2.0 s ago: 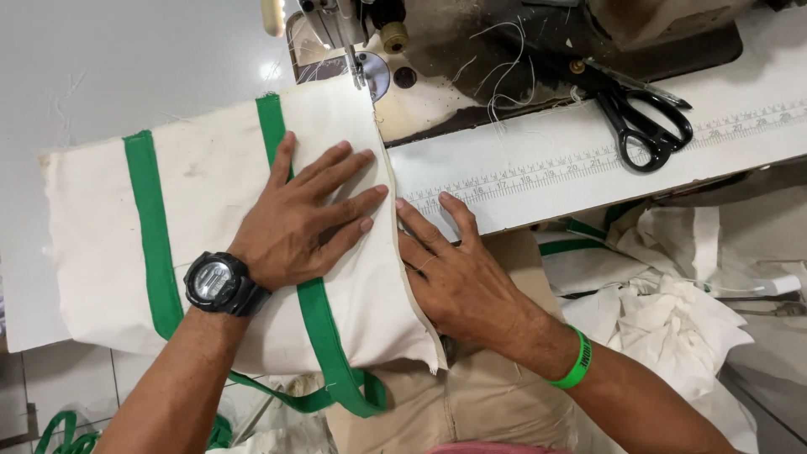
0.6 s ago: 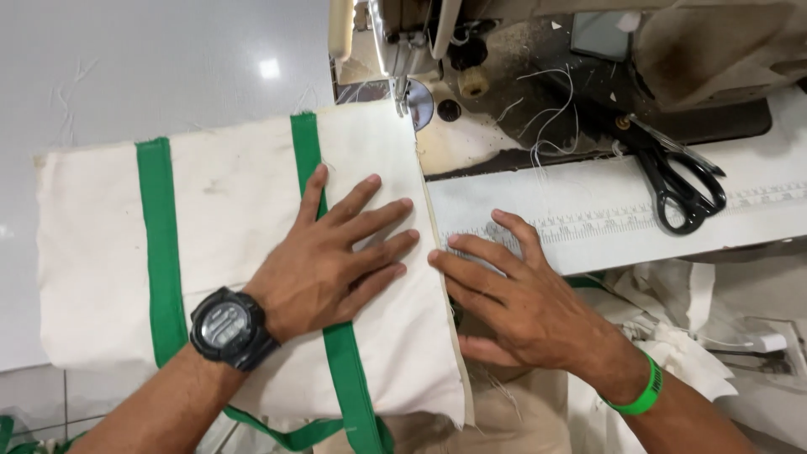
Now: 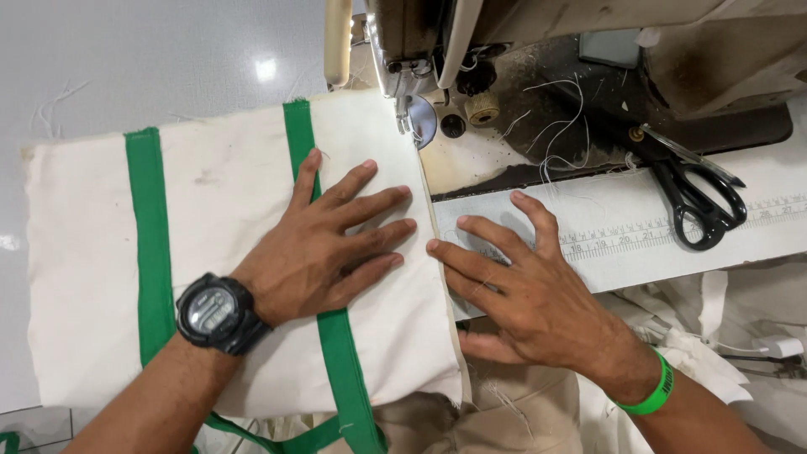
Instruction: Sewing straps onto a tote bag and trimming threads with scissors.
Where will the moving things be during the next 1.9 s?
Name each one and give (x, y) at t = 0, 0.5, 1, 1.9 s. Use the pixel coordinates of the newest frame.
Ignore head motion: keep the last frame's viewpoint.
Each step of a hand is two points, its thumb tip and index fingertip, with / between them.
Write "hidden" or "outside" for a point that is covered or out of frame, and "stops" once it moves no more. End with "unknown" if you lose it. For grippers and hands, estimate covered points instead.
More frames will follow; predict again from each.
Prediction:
white tote bag with green straps: (240, 259) (233, 224) (236, 228) (237, 229)
left hand: (396, 262)/(413, 227) (381, 208)/(398, 180) (402, 235)/(413, 216) (401, 237)/(414, 213)
right hand: (447, 334)/(448, 271) (435, 298)/(433, 221) (446, 299)/(432, 258) (449, 331)/(452, 318)

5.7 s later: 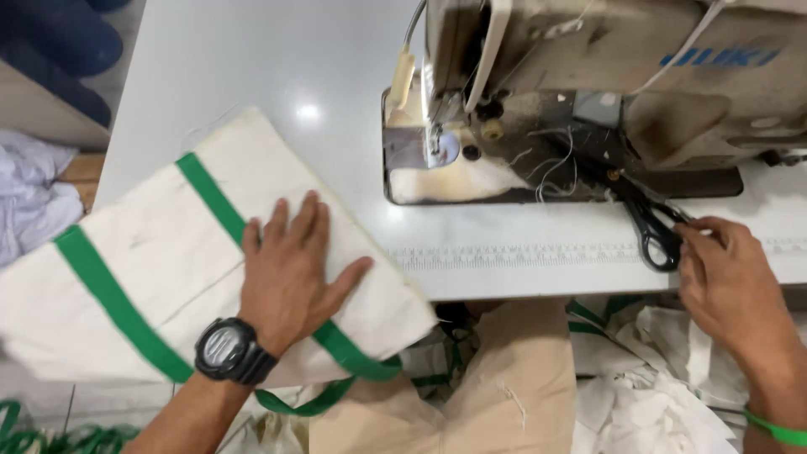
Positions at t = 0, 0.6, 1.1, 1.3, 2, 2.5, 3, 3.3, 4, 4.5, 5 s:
white tote bag with green straps: (221, 265) (217, 323) (221, 309) (217, 302) (230, 304) (200, 201) (172, 257) (185, 294) (229, 255) (239, 251) (284, 246)
large black scissors: (633, 202) (687, 251) (479, 333) (440, 308) (478, 284) (636, 266) (632, 213) (623, 194) (635, 185) stops
left hand: (358, 253)/(318, 198) (334, 271)/(278, 210) (326, 280)/(249, 226) (328, 279)/(250, 225) (331, 272)/(262, 208) (211, 77)/(134, 74) (238, 240)/(175, 202) (306, 262)/(294, 202) (380, 250)/(377, 199) (404, 260)/(365, 175) (429, 260)/(423, 203)
right hand: (690, 256)/(683, 226) (713, 291)/(704, 246) (552, 355)/(544, 365) (489, 344)/(475, 335) (516, 330)/(509, 304) (661, 339)/(667, 291) (649, 268)/(648, 230) (651, 235)/(644, 206) (469, 343)/(465, 305) (464, 273)/(463, 236) (444, 287)/(450, 252)

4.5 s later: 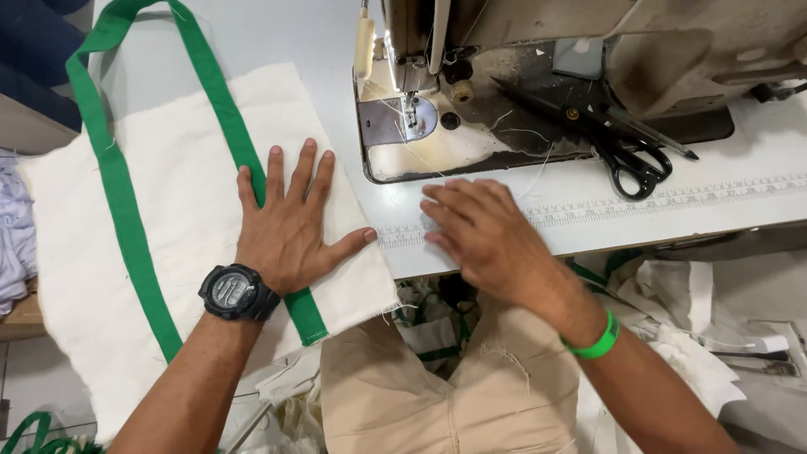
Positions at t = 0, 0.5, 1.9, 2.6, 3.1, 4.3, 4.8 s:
white tote bag with green straps: (208, 240) (252, 231) (262, 208) (285, 147) (277, 146) (278, 144) (276, 140)
left hand: (373, 233)/(328, 153) (398, 230)/(387, 175) (391, 187)/(388, 146) (410, 120)/(394, 109) (406, 117)/(393, 99) (423, 171)/(416, 141) (418, 206)/(420, 186)
right hand: (434, 239)/(428, 204) (412, 254)/(415, 220) (412, 261)/(417, 234) (418, 195)/(430, 175) (415, 191)/(425, 174) (591, 209)/(628, 154) (427, 267)/(432, 233)

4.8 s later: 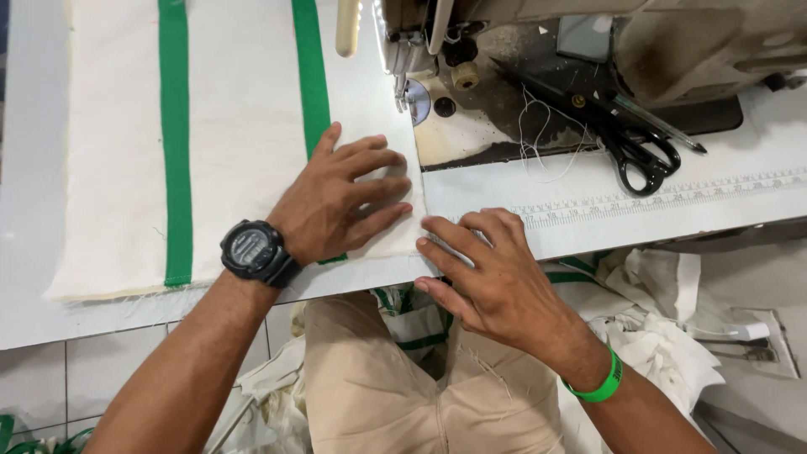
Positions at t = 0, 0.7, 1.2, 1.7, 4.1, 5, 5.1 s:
white tote bag with green straps: (240, 139) (238, 112) (235, 76) (230, 42) (81, 88) (88, 288) (88, 289)
large black scissors: (605, 125) (605, 125) (605, 125) (605, 125) (605, 125) (462, 295) (448, 285)
left hand: (406, 213)/(409, 190) (404, 208)/(411, 181) (397, 172)/(393, 139) (388, 128)/(385, 94) (258, 36)/outside (286, 239)/(223, 190) (286, 239)/(222, 190)
right hand: (418, 283)/(423, 246) (414, 251)/(420, 223) (407, 212)/(413, 183) (403, 177)/(408, 139) unknown

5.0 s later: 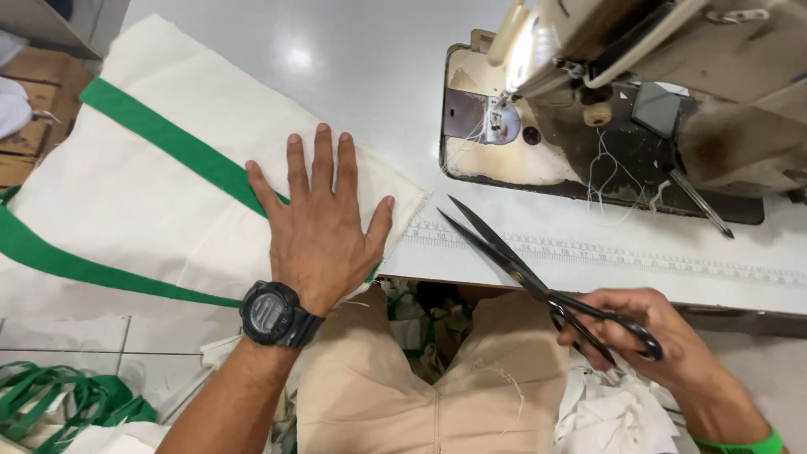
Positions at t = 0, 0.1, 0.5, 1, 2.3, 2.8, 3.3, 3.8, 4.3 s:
white tote bag with green straps: (195, 189) (195, 190) (198, 189) (249, 184) (284, 116) (296, 153) (293, 200) (274, 197) (270, 214)
large black scissors: (549, 293) (537, 280) (532, 258) (650, 207) (681, 216) (681, 216) (681, 216) (668, 195) (720, 309)
left hand: (389, 199)/(344, 135) (390, 199)/(345, 135) (394, 201)/(350, 136) (404, 47)/outside (110, 233)/(51, 203) (442, 326)/(426, 213) (452, 303)/(443, 240) (435, 206)/(386, 129) (440, 231)/(439, 201)
right hand: (605, 332)/(565, 321) (591, 315)/(555, 307) (575, 295)/(557, 277) (640, 235)/(662, 212) (588, 365)/(574, 320) unknown

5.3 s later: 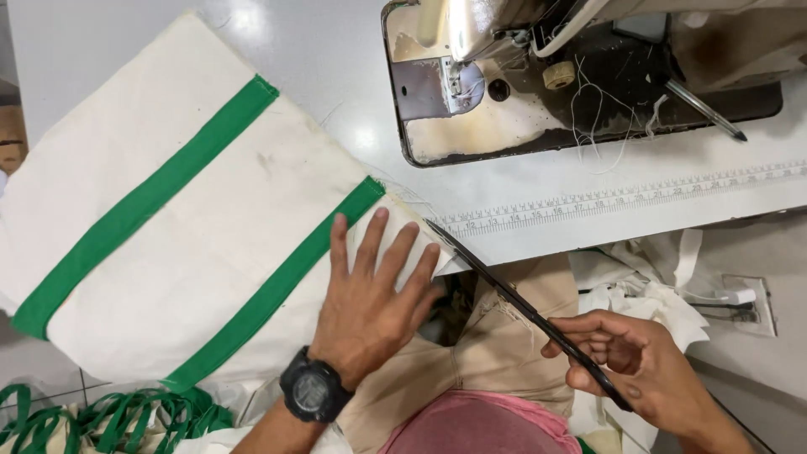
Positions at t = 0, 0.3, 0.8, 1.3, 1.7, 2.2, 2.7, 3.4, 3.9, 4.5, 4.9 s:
white tote bag with green straps: (208, 221) (217, 212) (220, 209) (231, 210) (229, 220) (241, 230) (246, 252) (250, 272) (241, 221) (259, 211) (259, 211)
large black scissors: (530, 313) (534, 319) (532, 323) (515, 318) (516, 311) (487, 289) (474, 279) (506, 243) (554, 312) (748, 317) (757, 326)
left hand: (435, 284)/(433, 250) (446, 290)/(435, 260) (433, 279)/(434, 257) (417, 288)/(439, 275) (420, 293)/(441, 280) (435, 310)/(455, 297) (464, 349)/(472, 329) (454, 338)/(441, 287) (336, 167)/(272, 81) (602, 223)/(550, 132) (692, 145)/(652, 48)
right hand: (566, 377)/(548, 331) (565, 382)/(549, 339) (565, 403)/(555, 343) (542, 397)/(535, 338) (545, 375)/(536, 347) (518, 353)/(504, 317) (496, 344)/(489, 311) (523, 298)/(524, 275) (593, 363)/(571, 342) (727, 386)/(728, 349) (728, 392)/(735, 358)

